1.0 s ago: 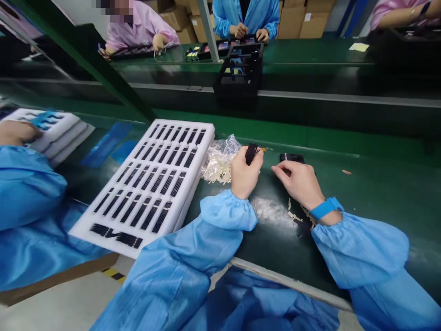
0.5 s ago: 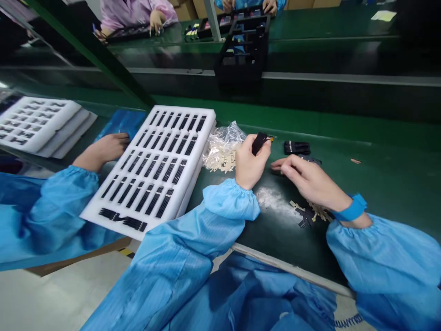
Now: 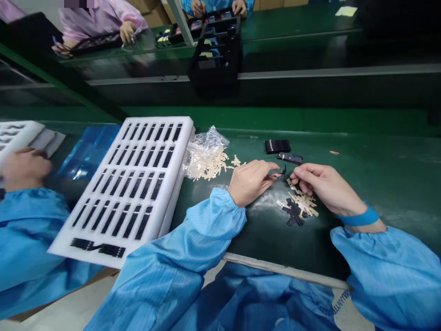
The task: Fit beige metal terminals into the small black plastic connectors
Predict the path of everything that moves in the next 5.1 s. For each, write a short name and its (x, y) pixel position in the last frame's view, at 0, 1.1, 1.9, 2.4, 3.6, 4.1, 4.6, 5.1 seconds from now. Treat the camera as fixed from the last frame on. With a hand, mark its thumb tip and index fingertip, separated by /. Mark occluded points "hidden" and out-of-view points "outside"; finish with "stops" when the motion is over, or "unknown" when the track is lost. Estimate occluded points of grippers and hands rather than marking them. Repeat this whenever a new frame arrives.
flat black plastic connector: (275, 172) (280, 176) (284, 171) (284, 171) (285, 170) (279, 167) (281, 173) (285, 174)
left hand: (275, 174)/(277, 169) (284, 182)/(280, 168) (287, 179)/(288, 170) (289, 179)/(289, 171) (291, 176)/(285, 175) (282, 170)/(280, 171) (290, 179)/(280, 174) (289, 182)/(284, 176)
right hand: (292, 170)/(292, 181) (288, 173)/(294, 180) (289, 175)/(293, 176) (289, 174)/(293, 175) (289, 175)/(292, 176) (294, 171)/(294, 168) (291, 176)/(288, 176) (291, 177)/(293, 177)

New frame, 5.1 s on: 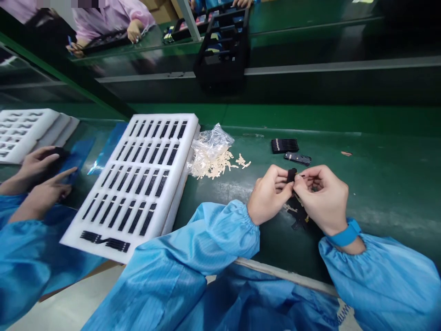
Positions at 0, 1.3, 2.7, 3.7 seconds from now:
flat black plastic connector: (291, 176) (292, 176) (299, 183) (301, 181)
right hand: (298, 179)/(300, 179) (299, 177)/(303, 178) (314, 175)/(312, 175) (308, 169)/(310, 175)

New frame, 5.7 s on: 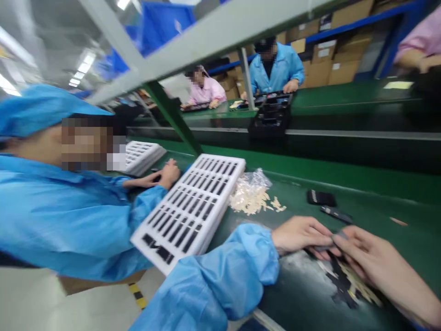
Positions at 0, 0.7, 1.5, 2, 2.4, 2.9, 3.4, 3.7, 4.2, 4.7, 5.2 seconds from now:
flat black plastic connector: (327, 245) (407, 192) stops
flat black plastic connector: (336, 214) (335, 212) (323, 220) (312, 207) (312, 214) (311, 215) (314, 222) (313, 220) (317, 225) (315, 222) (318, 225)
beige metal terminal: hidden hidden hidden (336, 242) (336, 242) (338, 240) (330, 235) (326, 232) hidden hidden hidden
left hand: (335, 241)/(331, 238) (325, 214)/(327, 228) (317, 217)/(318, 221) (306, 210)/(311, 211) (321, 222)/(320, 218) (319, 222)/(319, 219) (331, 230)/(317, 232) (327, 228)/(316, 232) (325, 232)/(323, 233) (323, 228)/(318, 229) (323, 231)/(325, 230)

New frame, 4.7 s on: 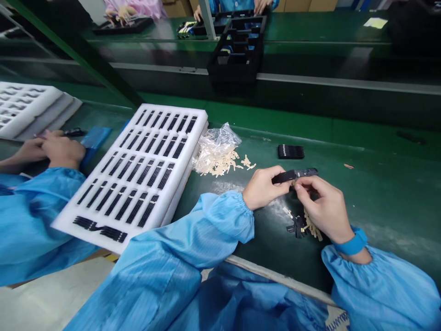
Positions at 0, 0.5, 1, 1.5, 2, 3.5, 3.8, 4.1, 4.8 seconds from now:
flat black plastic connector: (284, 177) (286, 178) (253, 150) (280, 175) (285, 180) (285, 171) (290, 175) (296, 177) (296, 178)
left hand: (290, 181)/(285, 182) (290, 183)/(291, 182) (255, 157)/(255, 158) (292, 181)/(289, 181) (287, 186)/(289, 183) (292, 183)/(288, 168) (289, 183)/(292, 180) (292, 185)/(298, 180) (294, 186)/(300, 180)
right hand: (299, 186)/(297, 189) (301, 185)/(298, 188) (304, 185)/(302, 188) (299, 187)/(297, 190) (297, 186)/(294, 188) (306, 178)/(307, 184) (302, 179)/(306, 183) (301, 181)/(304, 184) (301, 182)/(306, 187)

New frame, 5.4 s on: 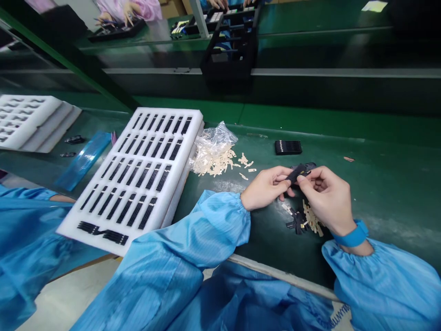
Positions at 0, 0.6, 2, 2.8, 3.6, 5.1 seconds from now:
left hand: (292, 183)/(299, 177) (293, 184)/(299, 177) (295, 183)/(294, 172) (303, 189)/(291, 181) (298, 186)/(292, 179) (303, 183)/(294, 178)
right hand: (299, 178)/(304, 183) (299, 179)/(305, 184) (302, 178)/(302, 171) (304, 180)/(307, 184) (304, 181)/(305, 183) (302, 176)/(308, 179)

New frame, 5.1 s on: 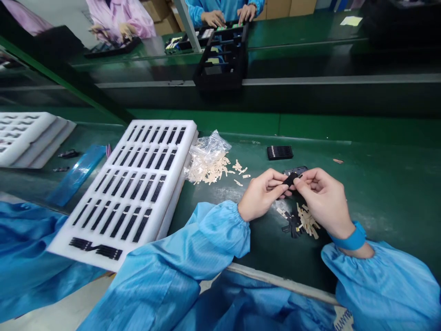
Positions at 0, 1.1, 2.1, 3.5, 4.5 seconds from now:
flat black plastic connector: (290, 180) (289, 179) (291, 186) (290, 191) (291, 180)
right hand: (293, 179)/(300, 182) (299, 182)/(302, 179) (303, 178)/(304, 181) (301, 178)/(289, 185) (299, 178)/(295, 174)

